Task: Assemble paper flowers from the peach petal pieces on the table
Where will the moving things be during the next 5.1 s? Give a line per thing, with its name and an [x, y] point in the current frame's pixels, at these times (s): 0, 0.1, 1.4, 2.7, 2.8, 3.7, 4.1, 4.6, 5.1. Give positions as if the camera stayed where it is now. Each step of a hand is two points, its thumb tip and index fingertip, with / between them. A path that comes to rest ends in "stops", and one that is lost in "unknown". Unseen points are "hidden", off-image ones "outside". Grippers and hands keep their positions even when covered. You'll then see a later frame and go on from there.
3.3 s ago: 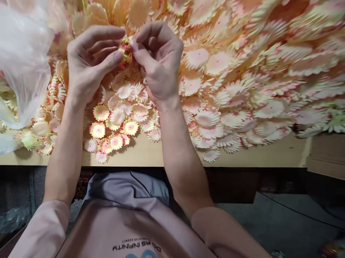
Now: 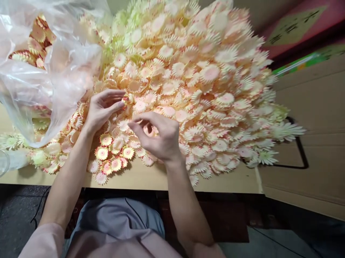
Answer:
small stack of peach paper petals: [127, 100] [126, 99] [134, 102] [129, 100] [131, 99] [127, 105] [127, 107] [125, 108] [144, 93]
left hand: [128, 106]/[123, 95] [127, 106]/[123, 94] [112, 93]/[112, 93] [123, 105]/[119, 99] [124, 107]/[121, 99] [126, 111]/[122, 106] [124, 111]/[122, 104] [123, 110]/[121, 105] [107, 101]/[102, 96]
right hand: [131, 125]/[133, 124] [133, 111]/[134, 114] [135, 98]/[135, 104] [138, 95]/[135, 101] [137, 96]/[134, 103] [127, 109]/[127, 111] [128, 106]/[126, 110] [125, 111]/[125, 110] [146, 91]/[144, 98]

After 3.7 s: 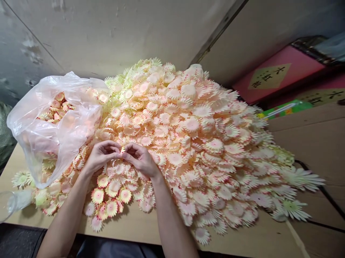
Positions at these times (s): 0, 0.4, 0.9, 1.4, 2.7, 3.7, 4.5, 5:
small stack of peach paper petals: [123, 150] [123, 152] [122, 153] [138, 140] [122, 149] [122, 146] stops
left hand: [122, 156]/[120, 149] [120, 156]/[119, 148] [118, 156]/[118, 149] [105, 149]/[102, 143] [124, 155]/[120, 151] [123, 153]/[120, 149] stops
right hand: [122, 155]/[123, 155] [123, 153]/[123, 154] [121, 157]/[122, 153] [139, 139]/[139, 143] [124, 151]/[124, 152] stops

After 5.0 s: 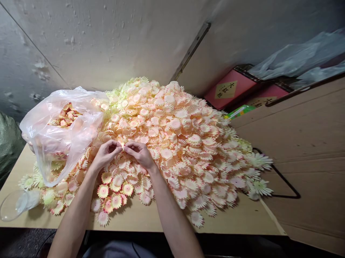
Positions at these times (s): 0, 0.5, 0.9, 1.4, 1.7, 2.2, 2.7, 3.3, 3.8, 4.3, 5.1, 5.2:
left hand: [124, 148]/[121, 149] [116, 142]/[114, 146] [113, 140]/[111, 143] [111, 138]/[108, 137] [125, 149]/[121, 148] [125, 148]/[122, 149] [125, 150]/[122, 149] [124, 152]/[123, 150] [123, 150]/[123, 148] [120, 146]/[120, 147] [123, 149]/[120, 145] [125, 151]/[121, 145]
right hand: [124, 149]/[124, 151] [127, 147]/[126, 149] [131, 145]/[132, 149] [131, 143]/[131, 147] [127, 146]/[127, 149] [126, 147]/[126, 151] [127, 146]/[126, 149] [125, 149]/[127, 149] [127, 147]/[127, 148] [123, 150]/[125, 148] [127, 146]/[128, 145] [125, 148]/[126, 147]

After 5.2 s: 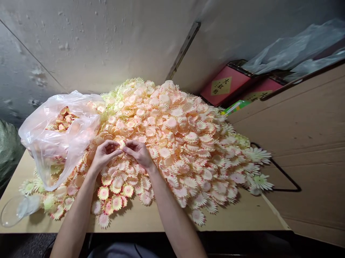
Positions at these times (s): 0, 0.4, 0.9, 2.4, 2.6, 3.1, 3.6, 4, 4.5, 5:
left hand: [122, 152]/[119, 147] [118, 147]/[113, 142] [117, 147]/[114, 141] [119, 147]/[116, 142] stops
right hand: [123, 149]/[124, 148] [118, 156]/[120, 149] [146, 150]/[145, 133] outside/[172, 251] outside [174, 257]/outside outside outside unknown

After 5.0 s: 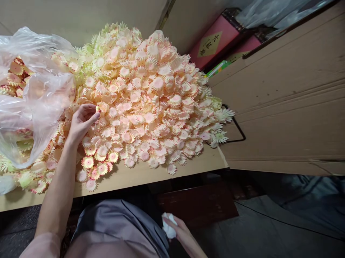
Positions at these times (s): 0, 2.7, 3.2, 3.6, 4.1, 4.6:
crumpled white tissue: [169, 225] hidden [125, 256] hidden hidden hidden

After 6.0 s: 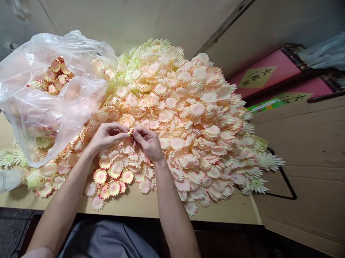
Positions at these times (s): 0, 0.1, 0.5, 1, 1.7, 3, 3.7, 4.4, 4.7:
small stack of peach paper petals: [131, 133] [131, 133] [132, 134] [132, 127] [139, 126] [130, 127] [129, 129] [135, 124] [141, 123]
left hand: [130, 137]/[129, 135] [131, 138]/[128, 136] [131, 138]/[128, 137] [128, 129]/[126, 130] [123, 124]/[120, 125] [130, 131]/[126, 131] [130, 130]/[126, 133] [121, 122]/[117, 126] [115, 117]/[112, 116]
right hand: [134, 134]/[130, 137] [134, 134]/[131, 137] [134, 135]/[131, 137] [137, 129]/[135, 132] [145, 125]/[145, 131] [133, 131]/[130, 134] [132, 131]/[129, 134] [141, 125]/[140, 129] [147, 122]/[145, 127]

